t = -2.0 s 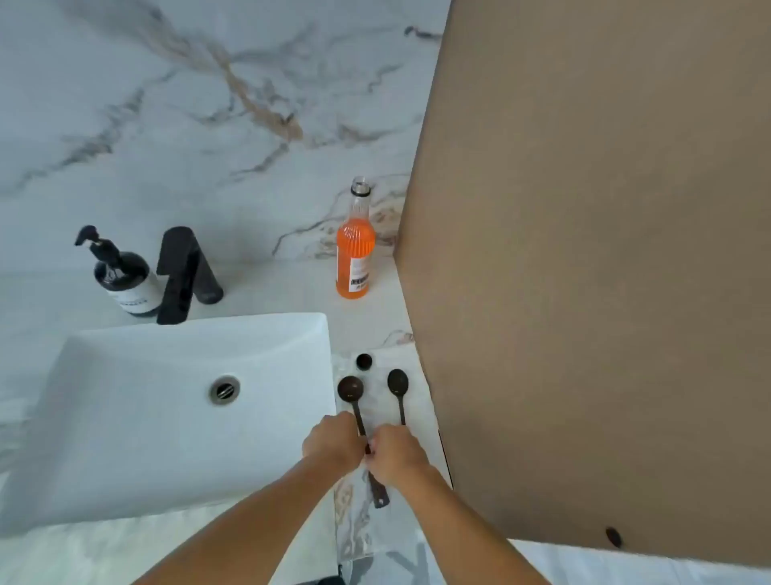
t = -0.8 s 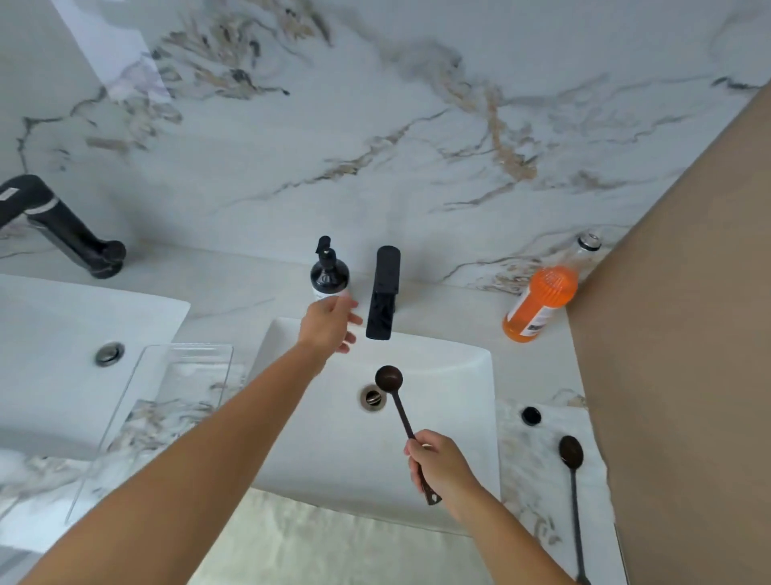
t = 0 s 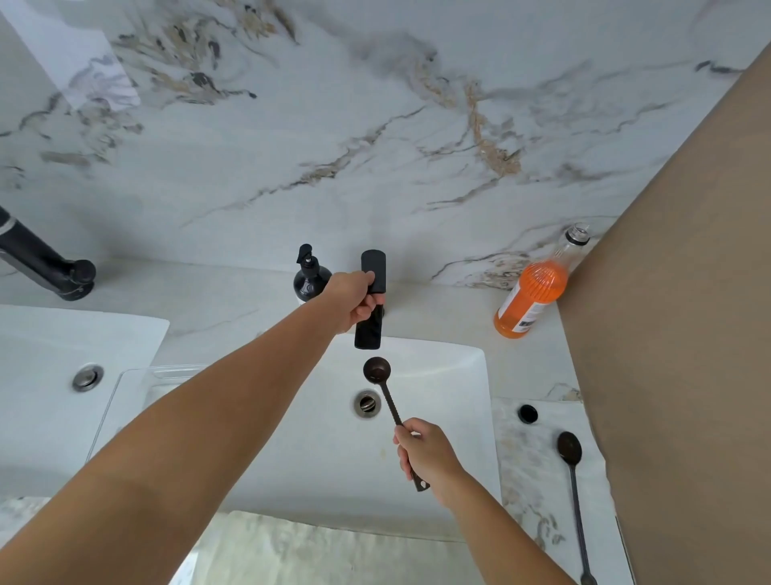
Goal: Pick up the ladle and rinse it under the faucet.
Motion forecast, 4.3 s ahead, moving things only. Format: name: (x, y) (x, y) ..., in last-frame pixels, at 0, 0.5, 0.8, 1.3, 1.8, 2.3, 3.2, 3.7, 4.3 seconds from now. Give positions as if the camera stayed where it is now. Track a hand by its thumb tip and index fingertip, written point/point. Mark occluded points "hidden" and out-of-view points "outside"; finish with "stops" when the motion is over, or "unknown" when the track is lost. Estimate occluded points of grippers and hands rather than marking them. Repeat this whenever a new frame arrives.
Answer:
dark ladle with flat handle: (399, 422) (393, 420) (391, 419) (398, 414) (417, 382) (405, 390) (417, 389) (401, 398) (413, 389)
left hand: (370, 281)/(376, 289) (366, 273)/(377, 283) (340, 349)/(344, 368) (378, 373)/(391, 360) (366, 385)/(376, 383) (372, 357)/(376, 362) (347, 358)/(360, 366) (366, 375)/(369, 371) (354, 355)/(360, 345)
right hand: (403, 434)/(401, 448) (398, 430)/(395, 443) (396, 430)/(394, 443) (403, 424)/(399, 438) (432, 380)/(434, 390) (409, 394)/(400, 403) (422, 395)/(420, 408) (411, 405)/(404, 418) (419, 392)/(414, 409)

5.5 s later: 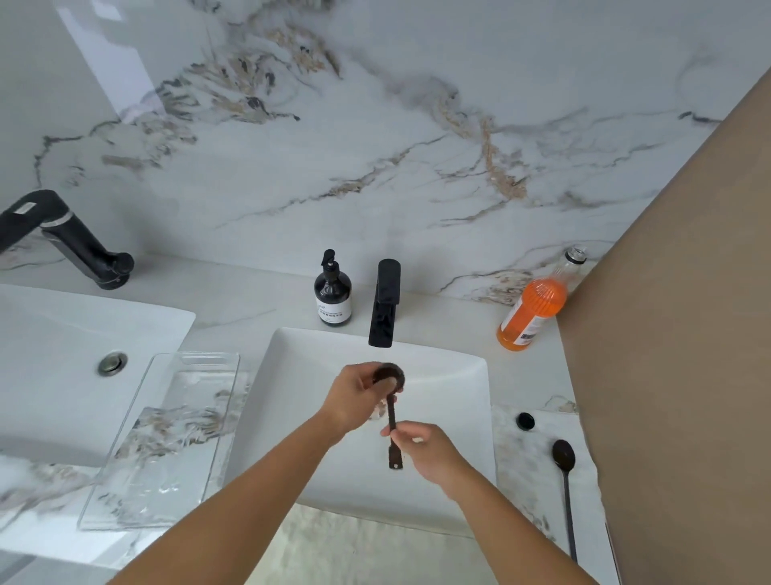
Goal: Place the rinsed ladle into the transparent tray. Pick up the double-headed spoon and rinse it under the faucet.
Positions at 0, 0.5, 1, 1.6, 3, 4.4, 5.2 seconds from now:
dark ladle with flat handle: (392, 416) (380, 385) (385, 351) (368, 353) (170, 423) (171, 430) (171, 430)
left hand: (390, 381)/(399, 382) (386, 380)/(386, 378) (380, 355)/(395, 349) (351, 391)/(362, 395) (150, 480)/(172, 444) (377, 442)/(377, 436) (542, 495)/(543, 505)
right hand: (393, 429)/(380, 434) (385, 393)/(377, 386) (383, 360)/(376, 358) (384, 314)/(383, 321) (170, 423)/(176, 423) (453, 468)/(448, 454) (560, 527)/(560, 530)

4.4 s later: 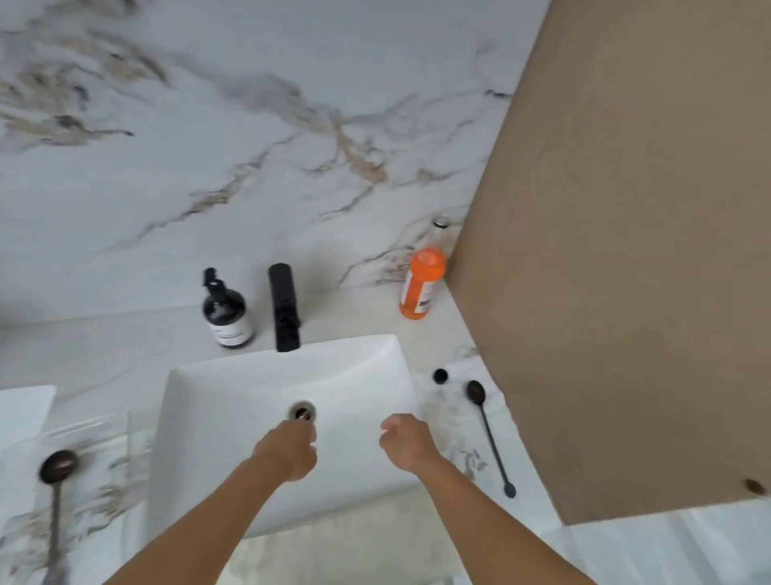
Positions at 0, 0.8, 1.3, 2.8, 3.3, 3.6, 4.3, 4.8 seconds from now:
dark double-headed spoon: (492, 439) (564, 410) (440, 401) (254, 372) (249, 364) (250, 365) (235, 379) (226, 373)
left hand: (312, 443)/(311, 438) (467, 431)/(470, 439) (380, 412)/(383, 416) (297, 396)/(306, 398) (296, 393)/(306, 394) (297, 395)/(307, 398) (289, 374)/(300, 393) (284, 372)/(289, 375)
right hand: (389, 438)/(382, 429) (487, 452)/(488, 454) (389, 439)/(388, 442) (325, 325)/(322, 329) (289, 373)/(284, 372) (290, 366)/(288, 371) (293, 366)/(294, 371) (300, 367)/(286, 365)

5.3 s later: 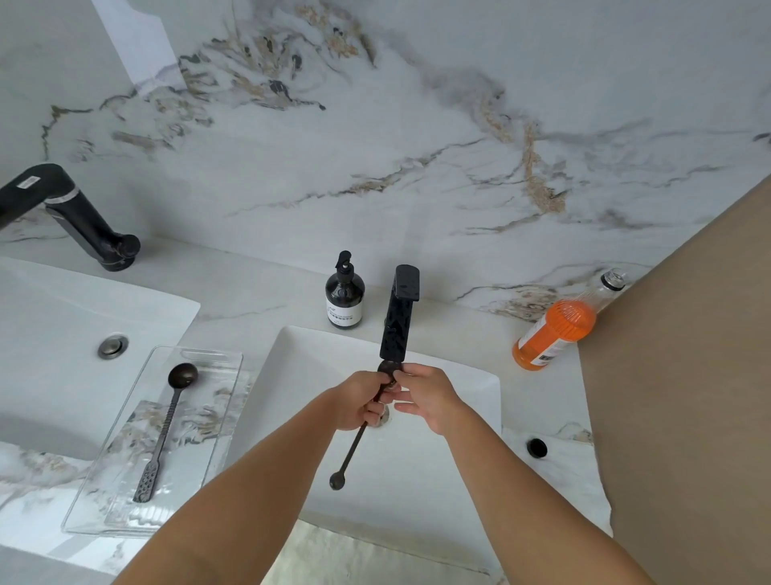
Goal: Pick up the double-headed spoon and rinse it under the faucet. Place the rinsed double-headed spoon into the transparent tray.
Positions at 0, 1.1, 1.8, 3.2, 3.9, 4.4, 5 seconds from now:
dark double-headed spoon: (365, 425) (364, 414) (371, 427) (415, 390) (416, 433) (245, 441) (186, 428)
left hand: (387, 376)/(390, 390) (364, 425)/(370, 426) (375, 416)/(389, 414) (418, 411)/(428, 408) (417, 462)/(421, 467) (244, 466)/(246, 474) (182, 447)/(161, 459)
right hand: (395, 375)/(386, 374) (396, 377)/(391, 368) (421, 330)/(402, 298) (434, 363)/(427, 344) (410, 440)/(410, 431) (240, 430)/(251, 420) (197, 414)/(197, 419)

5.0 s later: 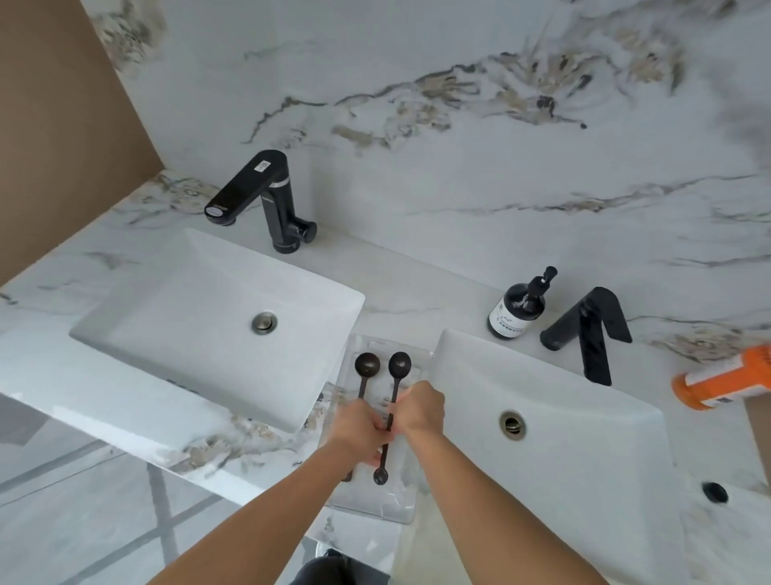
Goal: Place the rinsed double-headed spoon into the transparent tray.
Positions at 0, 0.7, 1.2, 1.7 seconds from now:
right hand: (397, 405)/(398, 410) (409, 402)/(396, 404) (404, 410)/(395, 408) (413, 406)/(403, 409)

